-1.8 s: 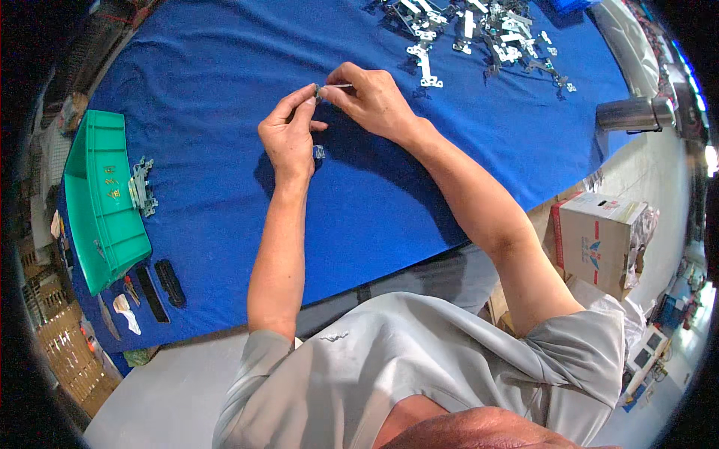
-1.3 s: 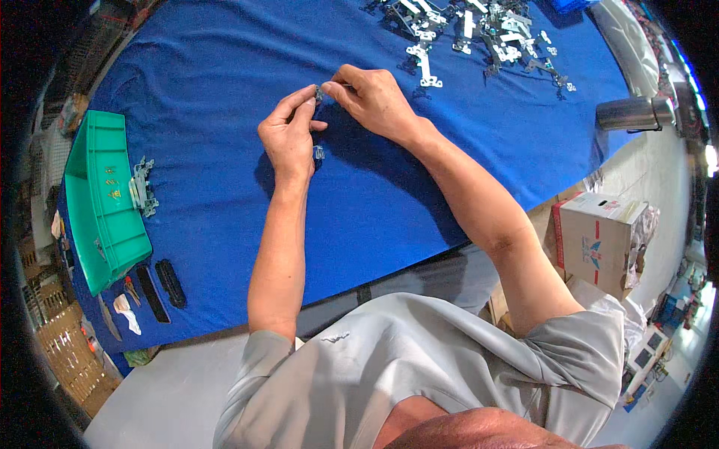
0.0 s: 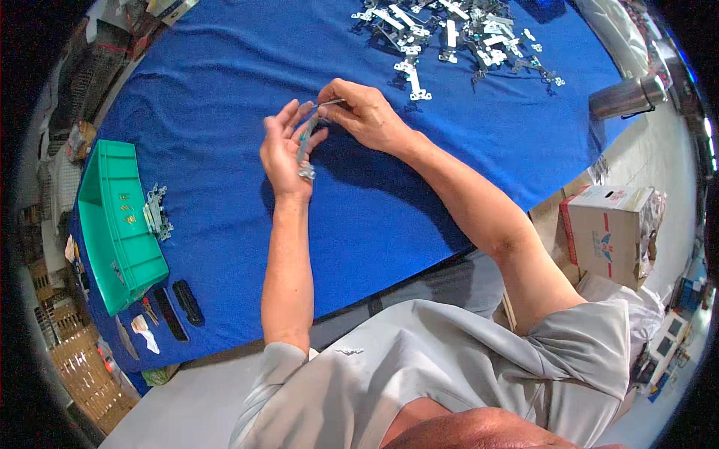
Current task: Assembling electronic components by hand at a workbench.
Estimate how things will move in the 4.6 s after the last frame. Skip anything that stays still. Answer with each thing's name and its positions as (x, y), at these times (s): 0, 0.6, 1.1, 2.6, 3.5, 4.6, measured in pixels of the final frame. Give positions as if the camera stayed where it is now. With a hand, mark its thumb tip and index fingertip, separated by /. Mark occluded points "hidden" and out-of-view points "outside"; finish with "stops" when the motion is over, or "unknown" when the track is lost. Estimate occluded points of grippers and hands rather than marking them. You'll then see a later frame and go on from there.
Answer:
thin metal needle tool: (330, 102) (327, 107) (325, 104) (320, 114) (332, 105) (322, 109)
left hand: (281, 117)/(292, 102) (270, 120)/(267, 107) (295, 113)/(296, 100) (299, 121)/(297, 112) (308, 117)/(305, 107) (307, 120)/(304, 109)
right hand: (322, 109)/(322, 101) (319, 111)/(323, 108) (327, 108)/(329, 102) (319, 116)/(334, 113) (325, 112)/(330, 104) (324, 112)/(335, 106)

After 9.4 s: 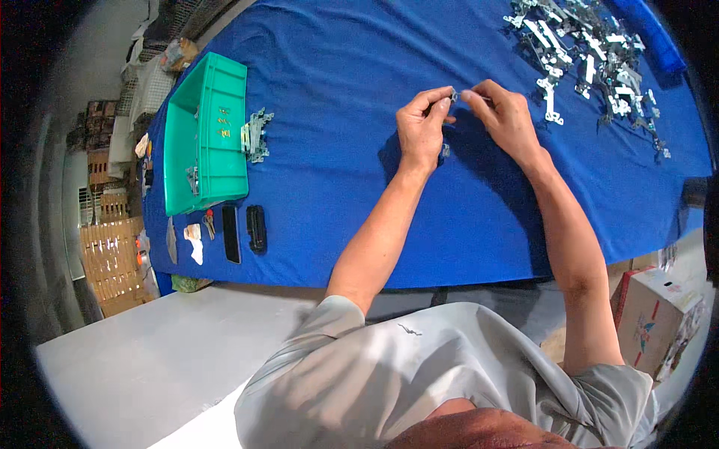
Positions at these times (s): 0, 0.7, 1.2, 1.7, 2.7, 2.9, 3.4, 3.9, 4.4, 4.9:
silver metal bracket: (447, 126) (446, 125) (448, 127) (446, 125) (440, 98) (437, 91) (441, 123) stops
left hand: (448, 100)/(450, 89) (448, 100)/(450, 89) (449, 101)/(454, 90) (447, 101)/(449, 90) (408, 81)/(433, 71) (405, 81)/(422, 65) (444, 92)/(443, 83) (449, 96)/(447, 84) (452, 99)/(449, 86) (445, 96)/(443, 86)
right hand: (468, 94)/(479, 99) (470, 97)/(476, 90) (464, 99)/(473, 93) (462, 97)/(473, 98) (473, 88)/(474, 85) (470, 90)/(471, 91) stops

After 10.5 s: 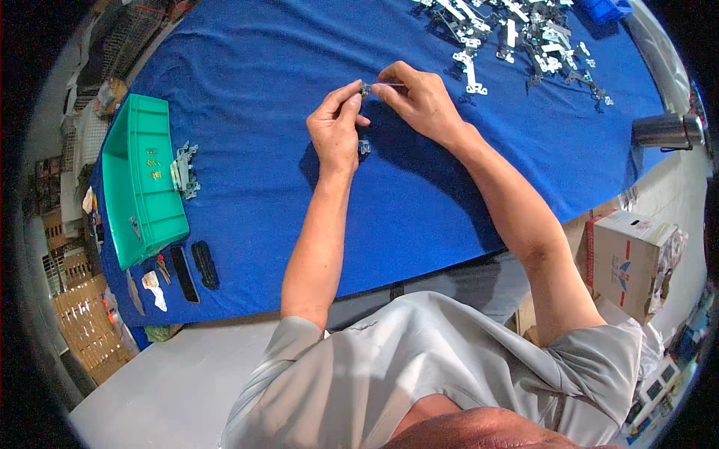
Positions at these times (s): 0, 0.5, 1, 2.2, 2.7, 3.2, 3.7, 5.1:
silver metal bracket: (362, 119) (362, 121) (363, 119) (365, 121) (368, 119) (370, 121) (367, 121) (342, 154)
left hand: (358, 95)/(358, 82) (359, 97)/(360, 84) (358, 97)/(360, 85) (358, 98)/(361, 86) (361, 97)/(362, 85) (357, 97)/(359, 86) (356, 97)/(357, 84) (340, 103)/(339, 96)

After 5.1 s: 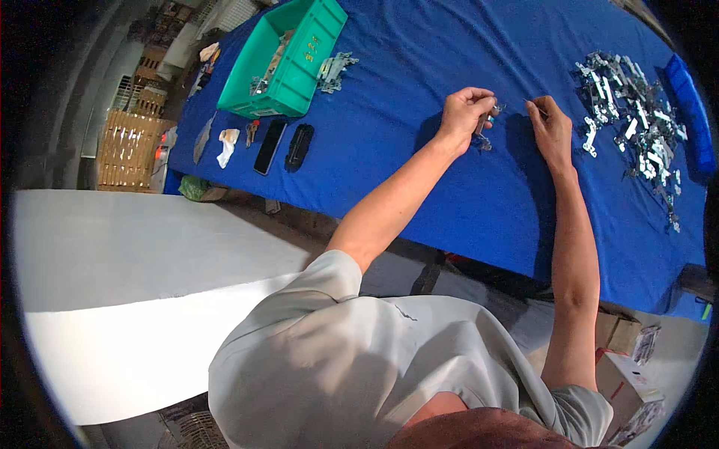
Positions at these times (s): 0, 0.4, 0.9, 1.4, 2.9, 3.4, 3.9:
silver metal bracket: (484, 125) (437, 104) (359, 63) (352, 65) stops
thin metal needle tool: (539, 109) (537, 105) (534, 114) (506, 104) (526, 104) stops
silver metal bracket: (591, 136) (591, 136) (591, 136) (591, 136) (475, 121) (486, 109) (499, 121)
left hand: (492, 100)/(493, 96) (439, 95)/(444, 76) (355, 65)/(361, 52) (452, 52)/(456, 43) (466, 134)/(466, 128) (491, 103)/(491, 92) (507, 104)/(512, 94)
right hand: (529, 103)/(534, 105) (529, 102)/(534, 104) (526, 108)/(532, 111) (499, 114)/(508, 114) (517, 101)/(523, 103) (522, 100)/(527, 101) (520, 106)/(525, 106)

